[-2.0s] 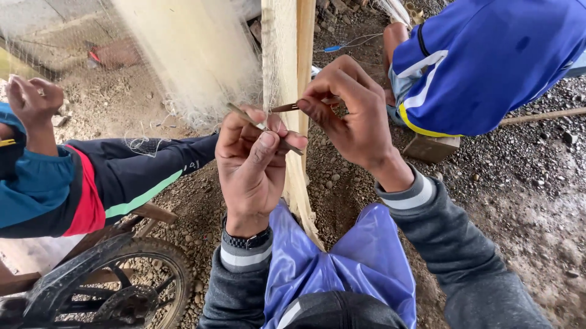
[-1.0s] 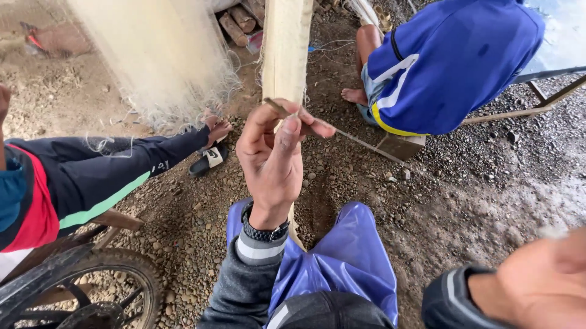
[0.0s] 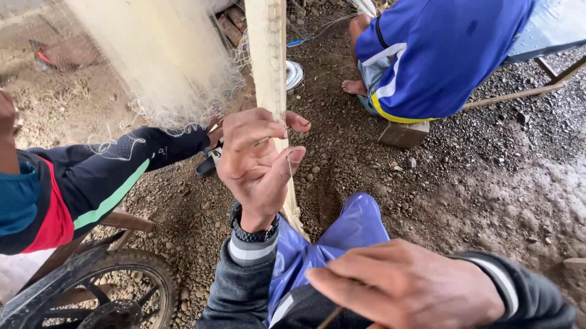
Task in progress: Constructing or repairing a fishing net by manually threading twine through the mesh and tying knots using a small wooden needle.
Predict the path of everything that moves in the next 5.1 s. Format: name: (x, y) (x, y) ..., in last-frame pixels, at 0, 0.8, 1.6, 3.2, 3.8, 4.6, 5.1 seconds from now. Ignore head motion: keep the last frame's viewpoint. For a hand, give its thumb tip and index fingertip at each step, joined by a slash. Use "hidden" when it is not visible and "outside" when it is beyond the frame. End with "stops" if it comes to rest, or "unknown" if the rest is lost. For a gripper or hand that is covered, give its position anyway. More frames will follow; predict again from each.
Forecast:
wooden netting needle with twine: (330, 317) (292, 114) (276, 105) (275, 108) hidden hidden (278, 99)
flat wooden mesh gauge stick: (264, 141) (250, 116) (251, 121) (240, 107) (249, 106) (253, 112) (248, 122)
long cream fishing net: (269, 73) (255, 55) (253, 58) (256, 51) (256, 55) (254, 62) (256, 55)
left hand: (294, 145)/(279, 132) (250, 122)/(250, 119) (244, 122)/(245, 121) (252, 126)/(250, 108) (255, 110)/(260, 108) (251, 118)/(255, 114) (241, 123)/(244, 114)
right hand: outside/(317, 271) (301, 108)/(298, 101) (286, 96)/(283, 88) (263, 127)/(251, 110) (346, 241)/(331, 216) (418, 81)/(417, 61) (290, 92)/(289, 84)

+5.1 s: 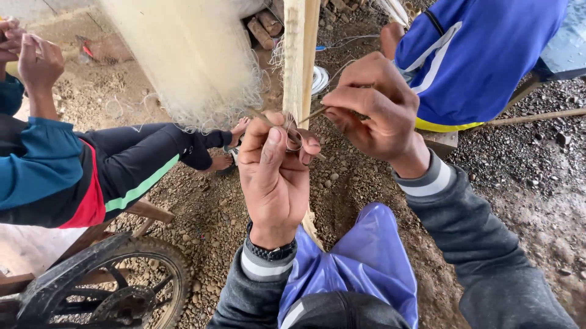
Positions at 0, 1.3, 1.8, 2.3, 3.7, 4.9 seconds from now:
wooden netting needle with twine: (316, 113) (307, 118) (321, 159) hidden (306, 125) (306, 122)
flat wooden mesh gauge stick: (284, 133) (293, 135) (280, 116) (295, 123) (286, 143) (282, 134)
left hand: (277, 134)/(280, 126) (282, 133)/(290, 126) (283, 128)/(290, 119) (290, 129)/(297, 133) (278, 142)/(284, 133) (277, 140)/(283, 136)
right hand: (329, 108)/(328, 99) (329, 125)/(314, 104) (365, 188)/(339, 166) (382, 225)/(369, 199) (314, 122)/(313, 107) (312, 123)/(307, 111)

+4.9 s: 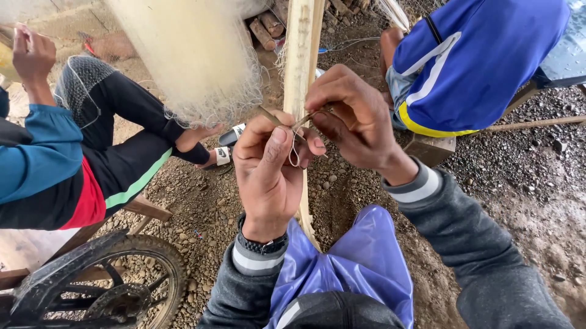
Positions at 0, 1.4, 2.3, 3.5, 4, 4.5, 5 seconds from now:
wooden netting needle with twine: (309, 116) hidden (331, 282) (314, 230) (329, 228) (344, 226) (372, 252)
flat wooden mesh gauge stick: (286, 128) hidden (287, 129) (289, 105) (293, 92) (297, 87) (287, 85)
long cream fishing net: (300, 69) (312, 190) (288, 190) (294, 79) (295, 56) (294, 49) (289, 47)
left hand: (281, 133)/(286, 130) (328, 129)/(339, 115) (285, 131)/(296, 124) (293, 113)/(291, 98) (290, 98)/(295, 90) (292, 94)/(295, 92) (292, 90)/(287, 88)
right hand: (315, 117)/(310, 106) (317, 158)/(315, 142) (345, 262)/(334, 255) (330, 216)/(318, 215) (333, 205)/(324, 206) (350, 226)/(336, 223) (402, 237)/(389, 241)

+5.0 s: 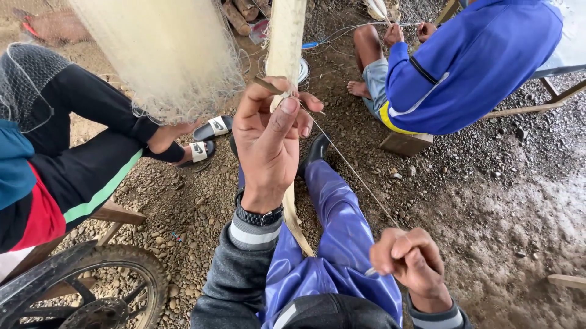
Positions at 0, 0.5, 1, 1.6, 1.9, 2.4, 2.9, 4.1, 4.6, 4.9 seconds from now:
wooden netting needle with twine: (375, 270) hidden hidden (403, 61) (301, 114) (296, 120) (274, 124) (335, 315) (371, 168) (401, 48)
flat wooden mesh gauge stick: (284, 94) (272, 101) (259, 114) (257, 130) (258, 138) (269, 148) (259, 124) (291, 143) (275, 99) (286, 97)
long cream fishing net: (286, 50) (285, 55) (279, 66) (266, 78) (260, 73) (267, 78) (265, 62) (281, 80) (272, 53) (276, 51)
left hand: (290, 101)/(283, 97) (278, 110)/(272, 105) (270, 123)/(259, 114) (252, 136)/(258, 133) (246, 139)/(258, 129) (252, 146)/(264, 136) (257, 141)/(259, 120) (286, 153)/(293, 148) (289, 111)/(275, 98) (295, 108)/(283, 86)
right hand: (407, 254)/(392, 258) (499, 235)/(481, 226) (408, 196)/(393, 180) (425, 48)/(398, 38) (325, 108)/(304, 79) (307, 113)/(314, 101) (261, 148)/(248, 122) (318, 274)/(303, 252) (407, 43)/(390, 50) outside/(401, 12)

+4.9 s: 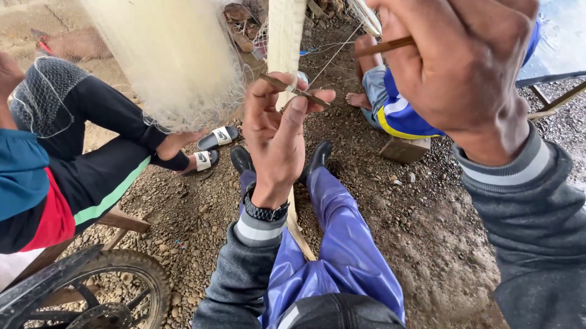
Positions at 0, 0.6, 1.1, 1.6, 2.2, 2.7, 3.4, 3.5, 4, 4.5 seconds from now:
wooden netting needle with twine: (389, 46) (445, 117) (487, 117) (350, 99) (269, 109) (270, 108) (278, 112) (279, 112) (268, 101) (488, 67)
flat wooden mesh gauge stick: (293, 90) (275, 99) (240, 107) (236, 108) (236, 112) (245, 117) (251, 120) (251, 118) (246, 104) (234, 97)
long cream fishing net: (285, 50) (284, 53) (275, 67) (266, 66) (269, 62) (273, 63) (279, 63) (278, 63) (270, 54) (264, 63)
left hand: (300, 99)/(290, 80) (276, 107)/(276, 91) (248, 115)/(240, 102) (241, 113)/(236, 104) (242, 118)/(237, 105) (249, 122)/(244, 110) (256, 126)/(251, 113) (257, 125)/(251, 112) (257, 114)/(244, 95) (238, 102)/(230, 92)
right hand: outside/(388, 16) (422, 88)/(407, 85) (546, 93)/(537, 75) (363, 99)/(350, 99) (277, 112)/(272, 107) (281, 116)/(274, 109) (286, 117)/(278, 113) (288, 116)/(279, 110) (273, 94)/(262, 91) (456, 76)/(437, 66)

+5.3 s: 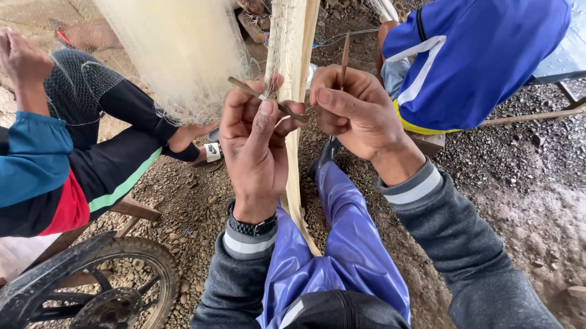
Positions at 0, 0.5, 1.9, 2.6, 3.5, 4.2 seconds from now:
wooden netting needle with twine: (344, 66) (362, 85) (385, 312) (334, 108) (307, 111) (300, 108)
flat wooden mesh gauge stick: (266, 98) (270, 94) (299, 144) (293, 128) (283, 120) (281, 121)
long cream fishing net: (289, 55) (293, 56) (317, 73) (307, 63) (300, 59) (299, 61)
left hand: (270, 106)/(263, 86) (275, 101)/(269, 86) (327, 157)/(315, 137) (288, 128)/(282, 118) (280, 125)/(277, 115) (280, 125)/(278, 113)
right hand: (318, 97)/(316, 105) (327, 111)/(318, 116) (382, 324)/(346, 247) (348, 100)/(346, 95) (310, 109)/(308, 102) (311, 105)/(307, 100)

